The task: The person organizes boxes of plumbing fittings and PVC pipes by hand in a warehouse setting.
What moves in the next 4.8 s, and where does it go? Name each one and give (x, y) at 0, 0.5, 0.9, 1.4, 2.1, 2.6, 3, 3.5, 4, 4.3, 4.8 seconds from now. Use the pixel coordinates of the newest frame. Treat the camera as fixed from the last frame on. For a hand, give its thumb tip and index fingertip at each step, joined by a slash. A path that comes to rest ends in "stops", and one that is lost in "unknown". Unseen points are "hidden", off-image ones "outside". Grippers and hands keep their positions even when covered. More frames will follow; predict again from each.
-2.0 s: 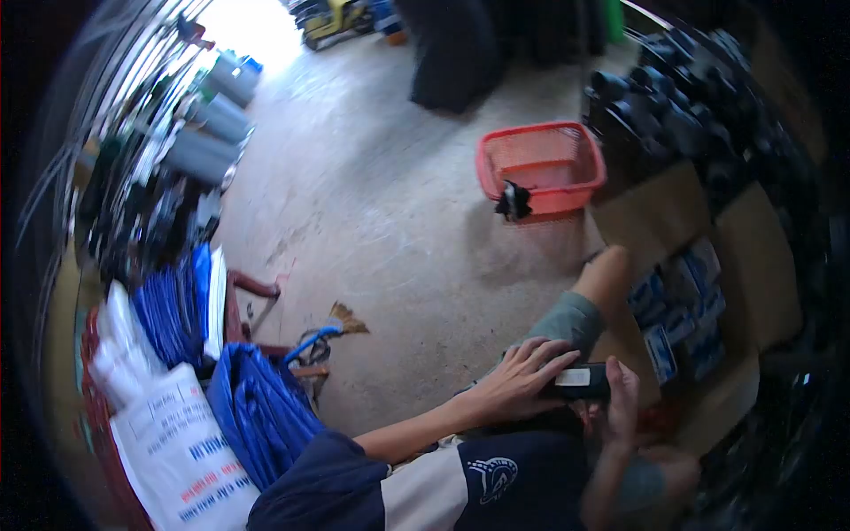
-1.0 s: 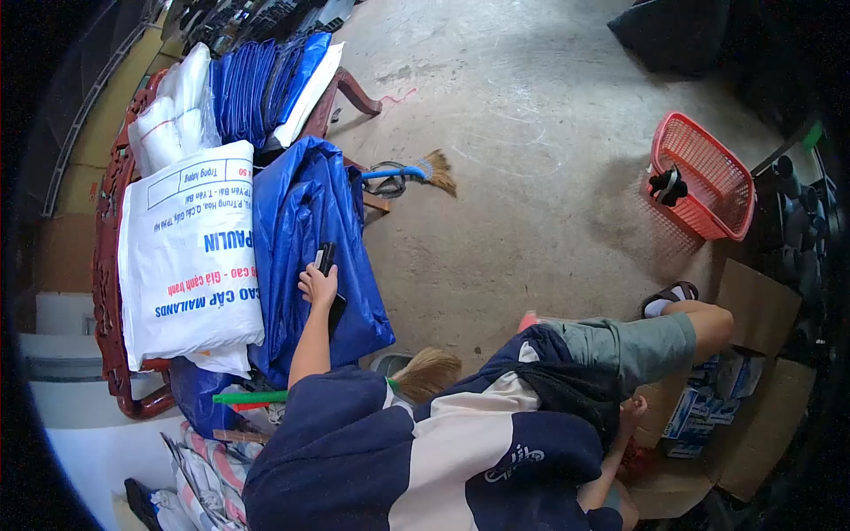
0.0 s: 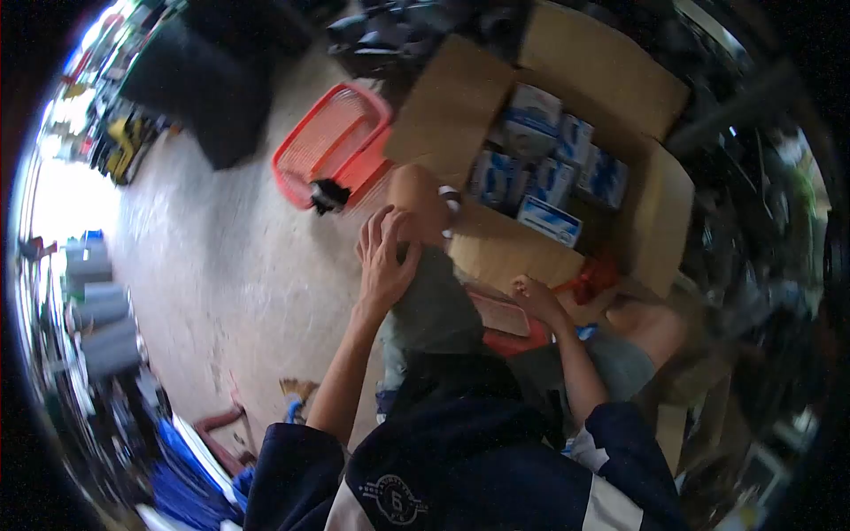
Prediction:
red cloth: (596, 276) (598, 262) (598, 263) (588, 279) (570, 246) (550, 240) (569, 226) (646, 270) (647, 259) (629, 248) (562, 284)
left hand: (409, 243)/(403, 218) (452, 234)/(466, 227) (461, 236)/(471, 229) (579, 255)/(575, 231) (568, 231)/(585, 219) (549, 173)/(549, 166) (464, 179)/(473, 178) (518, 274)/(532, 255) (610, 248)/(608, 231) (582, 235)/(574, 210) (526, 231)/(555, 259)
right hand: (511, 291)/(514, 285) (604, 256)/(613, 257) (616, 259)/(625, 261) (632, 260)/(616, 243) (580, 265)/(596, 247) (612, 252)/(607, 244) (653, 270)/(645, 254) (677, 274)/(664, 259) (714, 272)/(699, 245) (699, 275)/(686, 248) (629, 275)/(617, 253)

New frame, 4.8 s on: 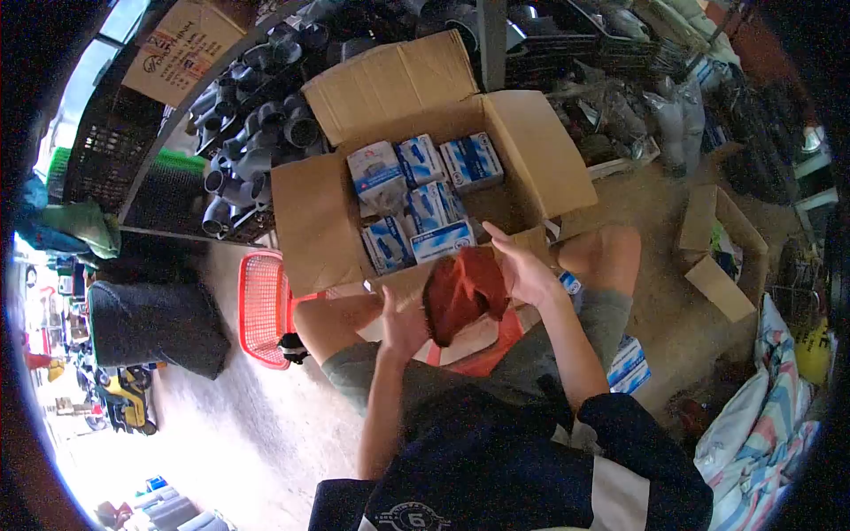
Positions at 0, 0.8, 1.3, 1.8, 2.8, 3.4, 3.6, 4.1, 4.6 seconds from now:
red cloth: (465, 291) (458, 285) (445, 265) (436, 291) (459, 278) (455, 281) (454, 280) (446, 285) (445, 280)
left hand: (395, 285)/(440, 280) (409, 286)/(398, 265) (389, 285)/(386, 265) (384, 293)/(369, 275) (434, 282)/(440, 271) (426, 280)/(427, 270) (421, 279)/(423, 270) (405, 283)/(409, 277) (403, 281)/(404, 269)
right hand: (502, 239)/(484, 229) (490, 271)/(489, 240) (483, 283)/(471, 244) (470, 283)/(464, 229) (478, 259)/(463, 265) (473, 254)/(466, 253) (472, 252)/(467, 253) (496, 272)/(471, 269) (476, 244)/(461, 255)

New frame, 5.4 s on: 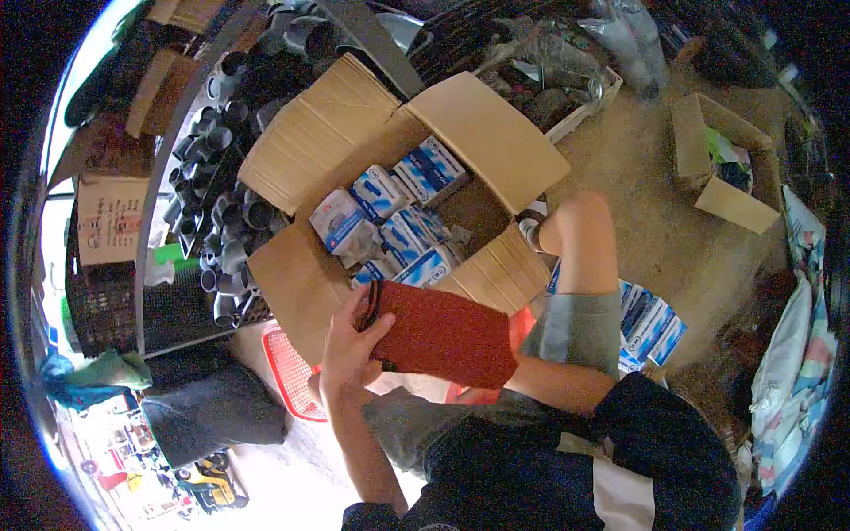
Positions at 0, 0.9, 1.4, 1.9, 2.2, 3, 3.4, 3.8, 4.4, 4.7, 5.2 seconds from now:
red cloth: (441, 335) (530, 218) (518, 211) (515, 207) (518, 201) (535, 213) (501, 233) (510, 341) (315, 359) (291, 362) (307, 389)
blue and white ball valve box: (442, 165) (420, 176) (426, 178) (432, 185) (441, 184) (455, 188) (255, 350) (409, 384) (344, 351) (356, 367) (342, 337)
left hand: (390, 316)/(375, 287) (453, 179)/(433, 170) (453, 197)/(435, 181) (445, 165)/(424, 144) (446, 179)/(429, 152) (457, 208)/(437, 167) (267, 386)/(236, 324) (342, 392)/(381, 359) (309, 353)/(326, 320) (313, 352)/(325, 319) (316, 354)/(317, 336)
right hand: (440, 311)/(409, 303) (525, 223)/(500, 222) (530, 216)/(508, 214) (541, 209)/(528, 202) (537, 200)/(535, 187) (621, 254)/(627, 269) (578, 180)/(592, 194) (460, 343)/(462, 301) (347, 419)/(310, 382) (320, 396)/(274, 361) (343, 418)/(305, 414)

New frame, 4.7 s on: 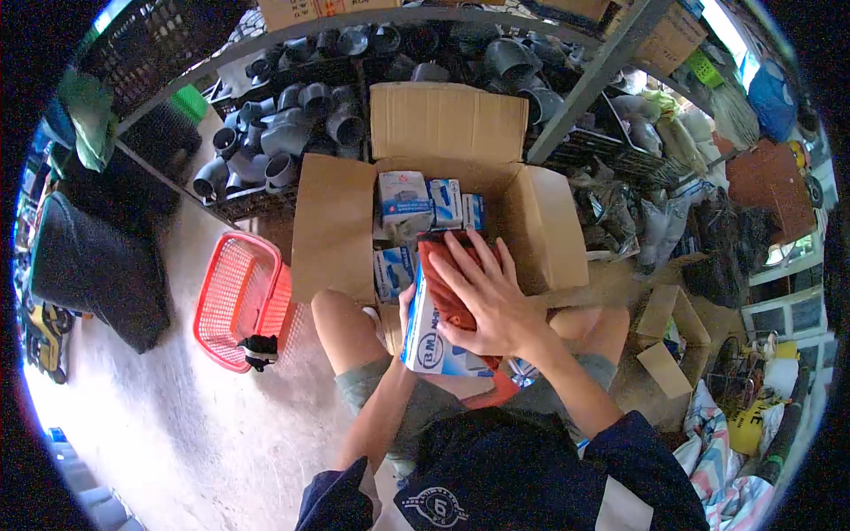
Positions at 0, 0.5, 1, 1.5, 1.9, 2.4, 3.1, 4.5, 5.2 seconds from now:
red cloth: (452, 276) (417, 314) (477, 295) (484, 300) (479, 273) (480, 330) (488, 377) (555, 359) (584, 278)
blue and white ball valve box: (445, 323) (429, 290) (429, 303) (441, 317) (434, 332) (458, 343) (441, 326) (451, 345) (479, 379)
left hand: (410, 284)/(443, 264) (376, 290)/(405, 274) (378, 288)/(412, 269) (400, 290)/(437, 283) (383, 304)/(425, 289) (383, 346)/(426, 303) (359, 356)/(410, 282) (403, 343)/(435, 308) (426, 349)/(436, 307)
right hand: (444, 328)/(431, 262) (435, 364)/(398, 340) (472, 267)/(478, 235) (497, 265)/(494, 235) (500, 268)/(478, 239) (510, 462)/(467, 445) (525, 441)/(477, 412) (549, 430)/(536, 367) (569, 347)/(575, 260)

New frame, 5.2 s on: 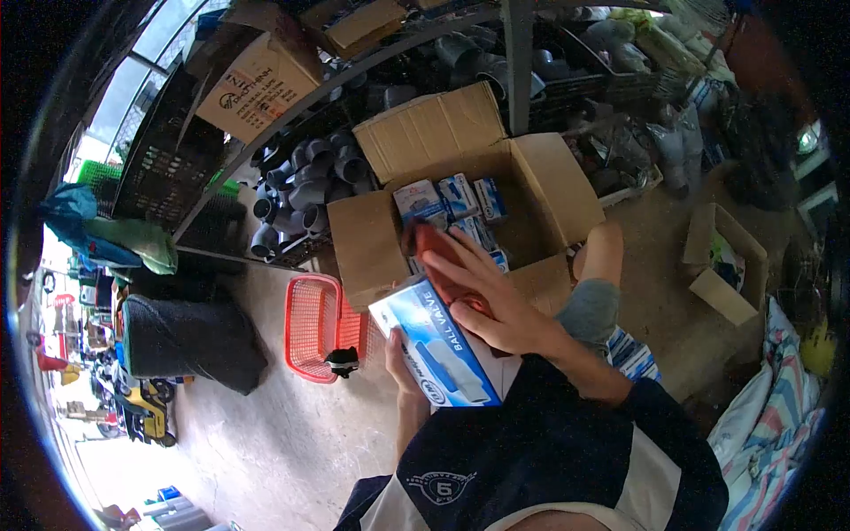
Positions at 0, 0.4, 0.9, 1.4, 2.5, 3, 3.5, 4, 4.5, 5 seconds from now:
red cloth: (446, 268) (454, 312) (500, 336) (435, 341) (390, 324) (392, 355) (428, 283) (498, 324) (462, 340) (475, 317)
right hand: (448, 317)/(431, 260) (462, 356)/(442, 305) (484, 315)/(468, 298) (446, 395)/(411, 338) (431, 382)/(371, 347) (419, 393)/(364, 369) (412, 294)/(394, 243) (491, 298)/(453, 283) (447, 332)/(423, 281) (459, 328)/(439, 265)

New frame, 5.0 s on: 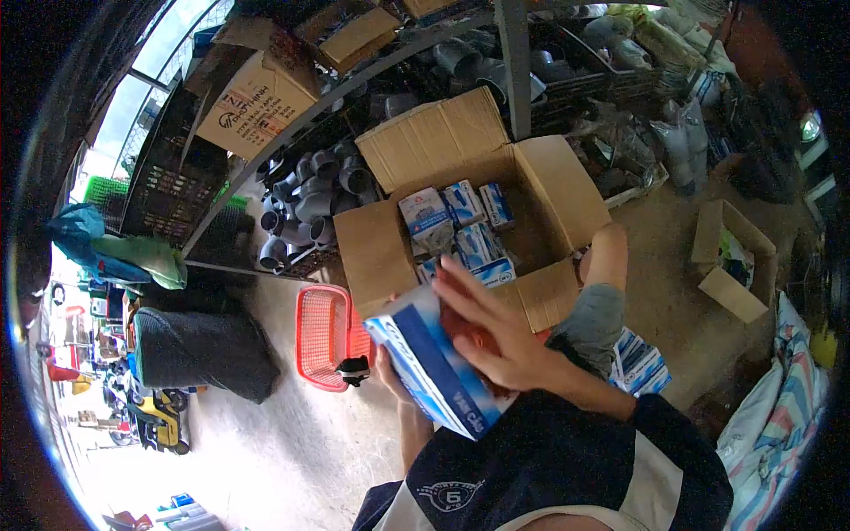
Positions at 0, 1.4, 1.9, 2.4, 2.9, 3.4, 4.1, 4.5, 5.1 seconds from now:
red cloth: (471, 335) (491, 251) (439, 340) (447, 323) (546, 305) (642, 347) (665, 366) (642, 334) (641, 347)
blue and white ball valve box: (436, 362) (419, 303) (468, 289) (449, 303) (461, 316) (606, 303) (671, 339) (637, 314) (631, 332)
left hand: (373, 347)/(392, 304) (394, 329)/(409, 299) (480, 331)/(412, 299) (472, 342)/(422, 303) (402, 337)/(417, 296) (574, 298)/(554, 289) (506, 320)/(501, 304) (471, 348)/(465, 330) (492, 353)/(488, 331)
right hand: (456, 345)/(435, 285) (498, 211)/(480, 201) (426, 319)/(403, 271) (419, 302)/(411, 275) (540, 254)/(494, 256) (635, 325)/(646, 279) (669, 346)/(687, 346) (632, 334)/(647, 304) (640, 333)/(649, 316)

